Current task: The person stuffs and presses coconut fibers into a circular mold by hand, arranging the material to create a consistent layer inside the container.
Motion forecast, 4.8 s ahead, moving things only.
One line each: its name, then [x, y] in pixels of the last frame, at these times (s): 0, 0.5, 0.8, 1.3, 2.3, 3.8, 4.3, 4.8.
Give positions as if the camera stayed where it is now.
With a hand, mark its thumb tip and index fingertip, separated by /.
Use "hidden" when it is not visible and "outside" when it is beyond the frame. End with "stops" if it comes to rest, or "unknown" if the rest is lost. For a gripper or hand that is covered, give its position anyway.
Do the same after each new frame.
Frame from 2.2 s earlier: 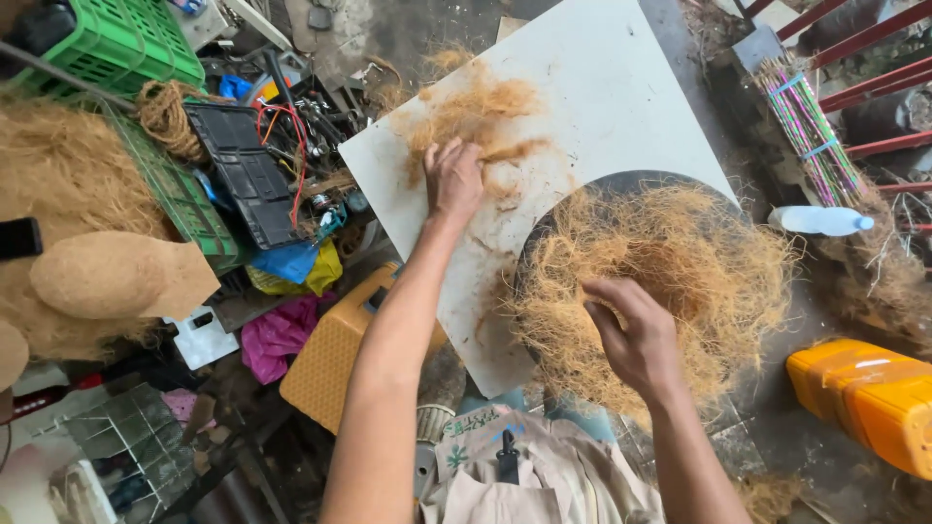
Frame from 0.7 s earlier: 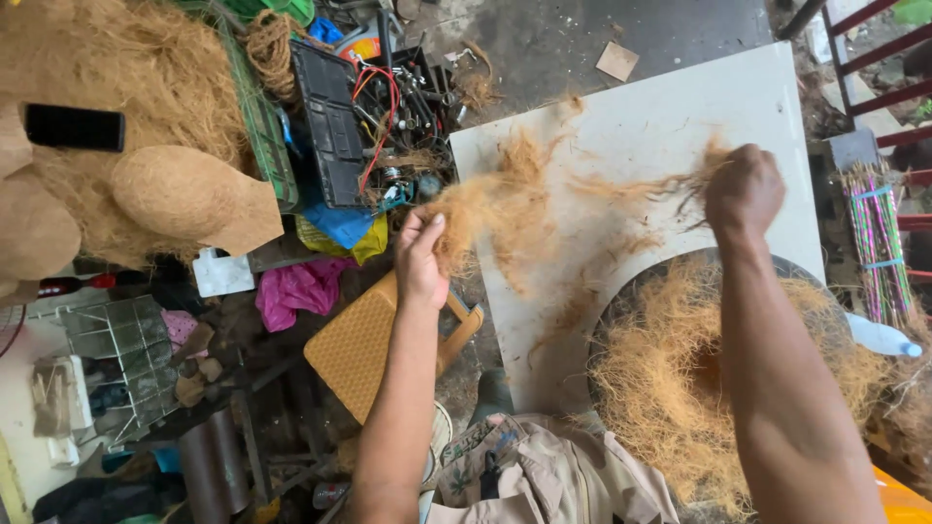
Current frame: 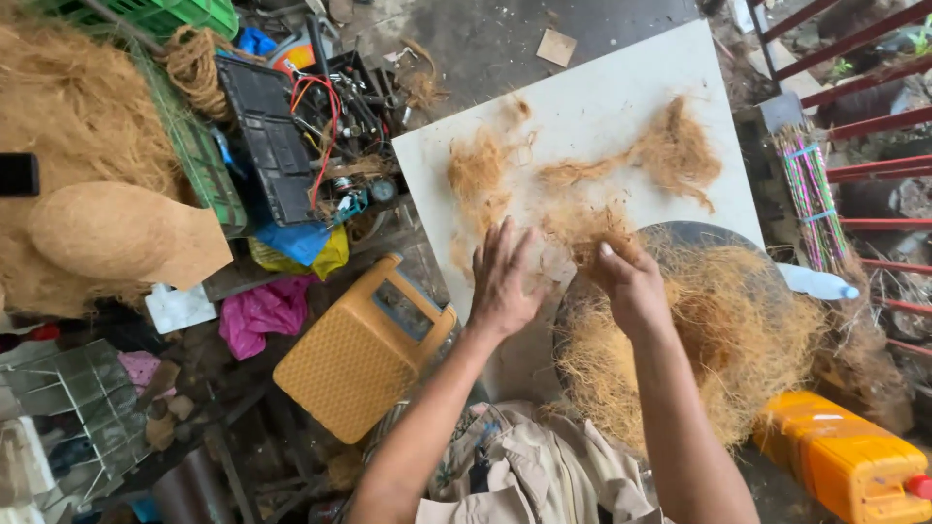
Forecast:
tuft of coconut fiber: [597, 236] outside outside outside [761, 506] stops
left hand: [550, 284]/[535, 228] [518, 262]/[528, 244] [708, 406]/[732, 333] [682, 399]/[683, 399] [747, 495]/[724, 475] [753, 504]/[748, 488] [732, 491]/[727, 472] [756, 500]/[748, 471]
right hand: [602, 250]/[598, 234] outside/[906, 392] [897, 480]/[902, 461] outside [821, 505]/[802, 510] [775, 506]/[763, 504] [796, 512]/[785, 509] [781, 507]/[778, 508]

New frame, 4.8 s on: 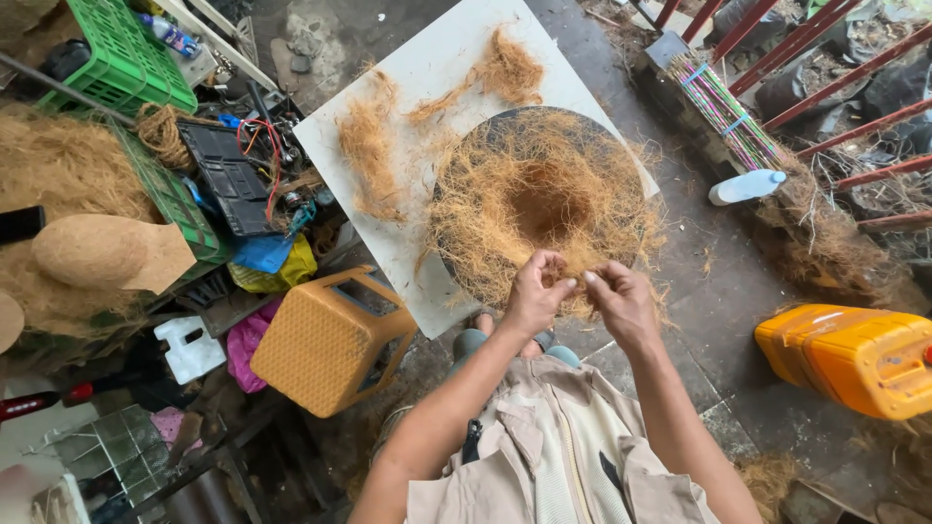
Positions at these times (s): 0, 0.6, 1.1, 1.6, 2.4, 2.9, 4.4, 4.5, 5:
tuft of coconut fiber: [577, 282] [571, 280] [569, 278] [581, 269] [550, 268] [562, 255] [580, 263] [580, 261] [595, 259]
left hand: [572, 281]/[563, 260] [566, 297]/[551, 245] [566, 296]/[549, 238] [577, 276]/[556, 238] [517, 263]/[506, 238] [569, 270]/[559, 219] [567, 240]/[563, 237] [559, 238]/[556, 234] [582, 255]/[579, 262]
right hand: [588, 275]/[587, 278] [589, 274]/[589, 268] [572, 294]/[569, 281] [608, 264]/[608, 256] [605, 254]/[611, 248] [599, 254]/[598, 229] [603, 245]/[605, 237] [613, 242]/[620, 233] [615, 244]/[614, 249]

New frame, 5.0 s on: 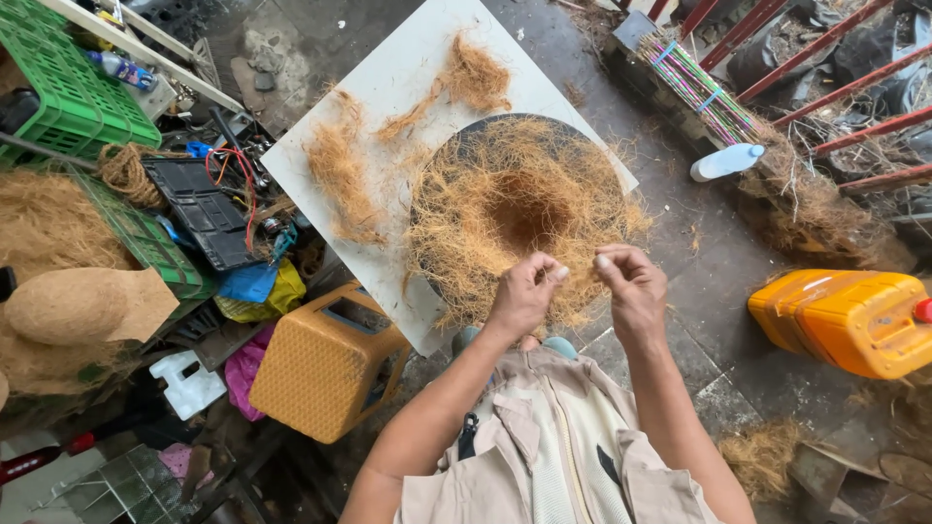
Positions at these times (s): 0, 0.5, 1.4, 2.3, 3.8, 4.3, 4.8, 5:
tuft of coconut fiber: [577, 277] [579, 278] [563, 281] [567, 278] [500, 258] [431, 246] [460, 244] [455, 241]
left hand: [563, 273]/[562, 280] [581, 293]/[573, 264] [533, 259]/[547, 246] [561, 275]/[554, 255] [362, 235]/[378, 232] [382, 223]/[409, 208] [413, 227]/[439, 219] [374, 217]/[399, 219]
right hand: [595, 259]/[595, 264] [602, 252]/[602, 264] [584, 275]/[586, 265] [572, 294]/[569, 299] [618, 202]/[615, 190] [465, 229]/[482, 163] [496, 218]/[491, 212] [545, 216]/[541, 208]

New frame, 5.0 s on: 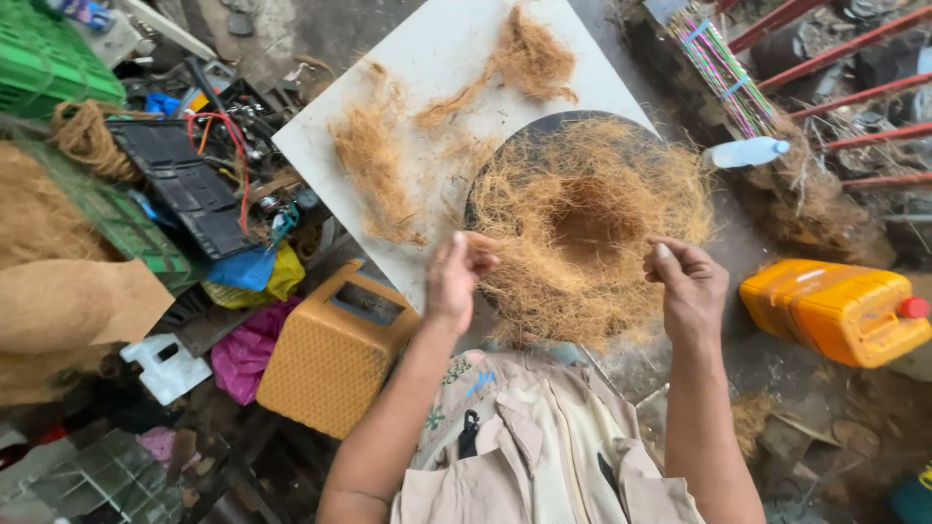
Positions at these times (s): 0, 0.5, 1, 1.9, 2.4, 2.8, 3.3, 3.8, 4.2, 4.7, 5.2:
loose pile of coconut fiber: [373, 157] [373, 157] [367, 152] [364, 177] [384, 188] [341, 158] stops
tuft of coconut fiber: hidden hidden hidden hidden [465, 133] [438, 152] [781, 218] [595, 308] [617, 328] [649, 355] [624, 346]
left hand: [456, 235]/[484, 238] [428, 215]/[409, 194] [373, 169]/[329, 161] [376, 232]/[349, 165] [357, 195]/[342, 167] [411, 186]/[421, 175] [406, 182]/[369, 130] [594, 336]/[587, 318] [560, 301]/[556, 297] [662, 401]/[628, 336] [573, 370]/[544, 326]
right hand: [660, 248]/[654, 238] [725, 254]/[733, 242] [691, 279]/[698, 262] [394, 223]/[400, 223] [471, 130]/[458, 128] [459, 105]/[457, 106] [877, 181]/[858, 151] [615, 296]/[617, 309] [700, 318]/[685, 327] [647, 347]/[653, 354] [698, 331]/[695, 336]

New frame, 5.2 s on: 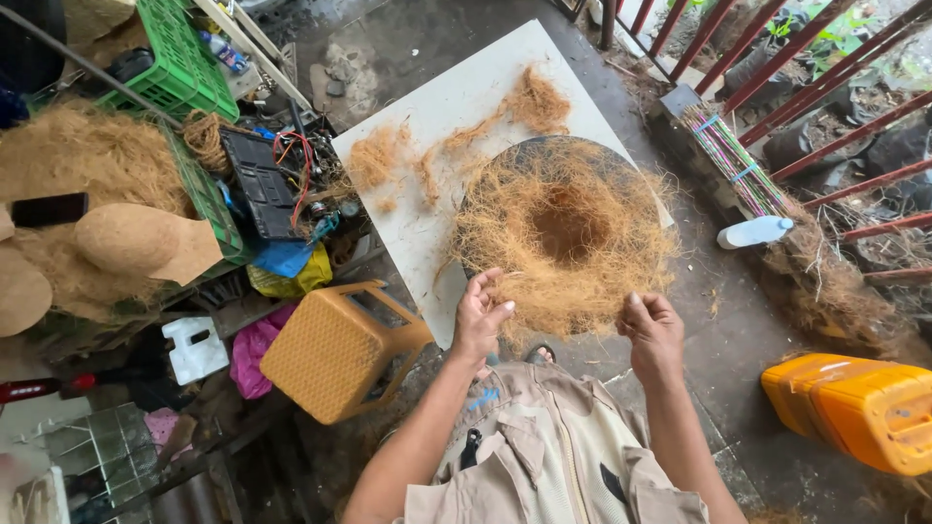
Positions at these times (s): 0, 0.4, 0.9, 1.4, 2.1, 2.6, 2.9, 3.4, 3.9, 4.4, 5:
tuft of coconut fiber: [562, 295] [557, 297] [521, 281] [493, 241] hidden hidden hidden hidden hidden hidden hidden
left hand: [511, 302]/[494, 264] [506, 295]/[495, 268] [482, 284]/[476, 241] [497, 259]/[490, 223] [468, 256]/[469, 226] [525, 267]/[528, 250] [528, 281]/[528, 280] [529, 283]/[535, 270] [524, 300]/[544, 273] [506, 287]/[530, 248] [535, 340]/[565, 308]
right hand: [632, 295]/[631, 301] [612, 316]/[614, 320] [574, 274]/[573, 264] [496, 238]/[500, 239] [740, 283]/[745, 281] [534, 284]/[537, 288] [542, 283]/[542, 288] [537, 289]/[538, 293] [573, 300]/[571, 305] [586, 306]/[592, 302] [631, 281]/[640, 269]

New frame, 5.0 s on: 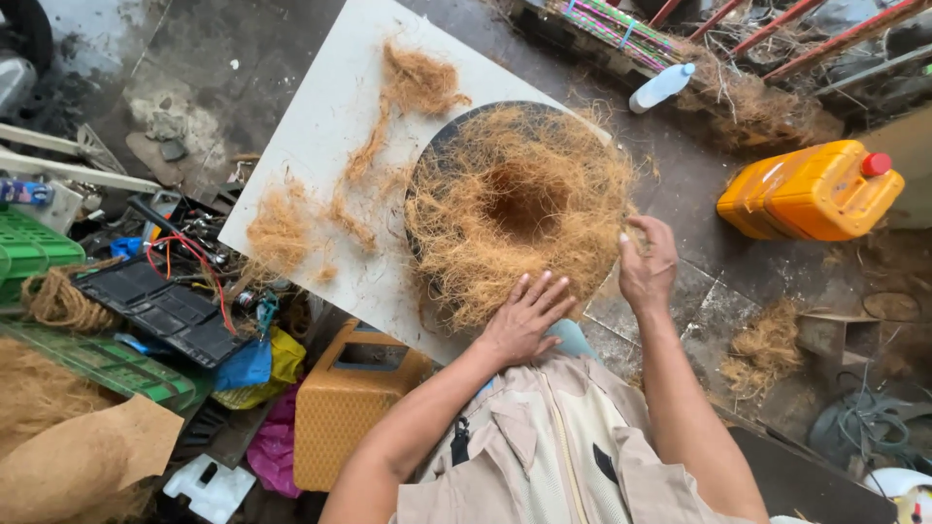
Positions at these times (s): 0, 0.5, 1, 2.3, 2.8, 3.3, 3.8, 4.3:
left hand: [561, 340]/[575, 298] [552, 267]/[557, 257] [551, 262]/[554, 259] [456, 318]/[459, 317] [350, 313]/[352, 308] [492, 297]/[491, 285] [474, 277]/[469, 268] [437, 288]/[429, 295]
right hand: [623, 239]/[626, 223] [571, 266]/[573, 263] [565, 264]/[571, 265] [618, 239]/[634, 228] [591, 263]/[591, 249] [553, 268]/[552, 257] [633, 281]/[629, 274] [674, 278]/[672, 289]

